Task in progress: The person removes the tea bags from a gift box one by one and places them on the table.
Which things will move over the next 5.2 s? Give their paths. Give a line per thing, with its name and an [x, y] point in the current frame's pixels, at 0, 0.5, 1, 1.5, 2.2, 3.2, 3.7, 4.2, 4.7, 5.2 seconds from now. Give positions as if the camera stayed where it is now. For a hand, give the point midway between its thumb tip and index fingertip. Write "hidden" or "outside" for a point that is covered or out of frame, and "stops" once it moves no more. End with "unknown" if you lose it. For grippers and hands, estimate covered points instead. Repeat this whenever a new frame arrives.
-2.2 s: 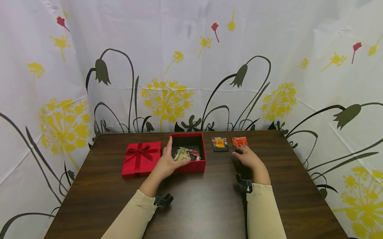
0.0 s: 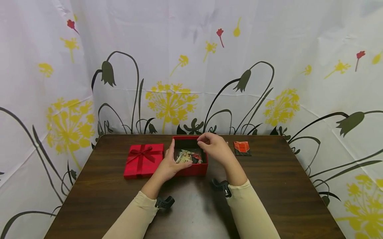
pale yellow tea bag: [184, 157] [184, 157] [184, 157] [184, 157] [183, 157] [185, 149] [189, 143] [195, 138] [214, 137] [229, 137]
right hand: [190, 142] [187, 147] [183, 151] [182, 152] [183, 156] [183, 147] [182, 143] [190, 139] [210, 133] [228, 134]

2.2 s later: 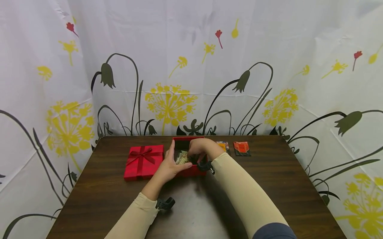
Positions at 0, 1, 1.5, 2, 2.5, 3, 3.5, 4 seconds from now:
pale yellow tea bag: [183, 158] [185, 149] [189, 144] [194, 139] [213, 138] [229, 137] [252, 135] [268, 144]
right hand: [183, 156] [183, 148] [182, 144] [190, 139] [210, 134] [228, 135] [248, 135] [262, 143]

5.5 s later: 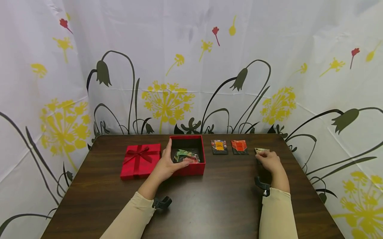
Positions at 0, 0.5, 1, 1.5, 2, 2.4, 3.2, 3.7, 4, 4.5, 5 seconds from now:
right hand: [249, 154] [245, 152] [245, 152] [245, 151] [245, 146] [242, 141] [208, 144] [188, 147] [182, 151] [180, 162] [178, 160]

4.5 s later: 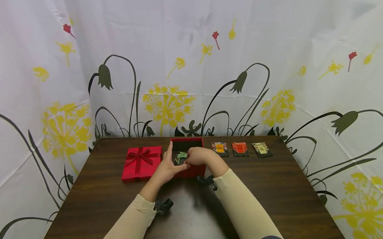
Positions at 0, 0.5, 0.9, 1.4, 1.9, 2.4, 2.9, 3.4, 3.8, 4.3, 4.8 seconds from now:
pinkish-red tea bag: hidden hidden hidden hidden hidden [182, 158] [181, 156] [180, 152] [184, 151] [198, 152] [216, 154]
right hand: [181, 164] [179, 162] [176, 162] [176, 163] [177, 163] [175, 154] [177, 147] [176, 147] [181, 146] [194, 145] [211, 148]

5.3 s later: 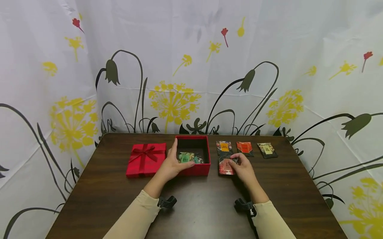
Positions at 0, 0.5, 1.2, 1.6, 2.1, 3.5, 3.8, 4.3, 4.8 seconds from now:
right hand: [222, 159] [218, 163] [219, 164] [220, 164] [222, 161] [201, 139] [190, 137] [187, 141] [183, 144]

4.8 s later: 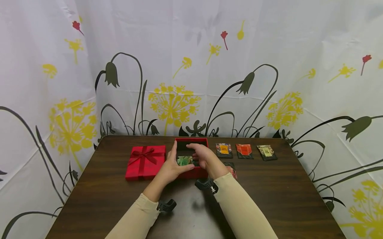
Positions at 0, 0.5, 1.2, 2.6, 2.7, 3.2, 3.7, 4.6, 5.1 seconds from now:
green tea bag: [185, 161] [184, 161] [182, 161] [190, 141] [190, 141] [196, 152] [212, 160] [253, 171] [248, 172]
right hand: [183, 147] [177, 150] [175, 155] [180, 143] [180, 143] [190, 150] [209, 157] [251, 166] [243, 170]

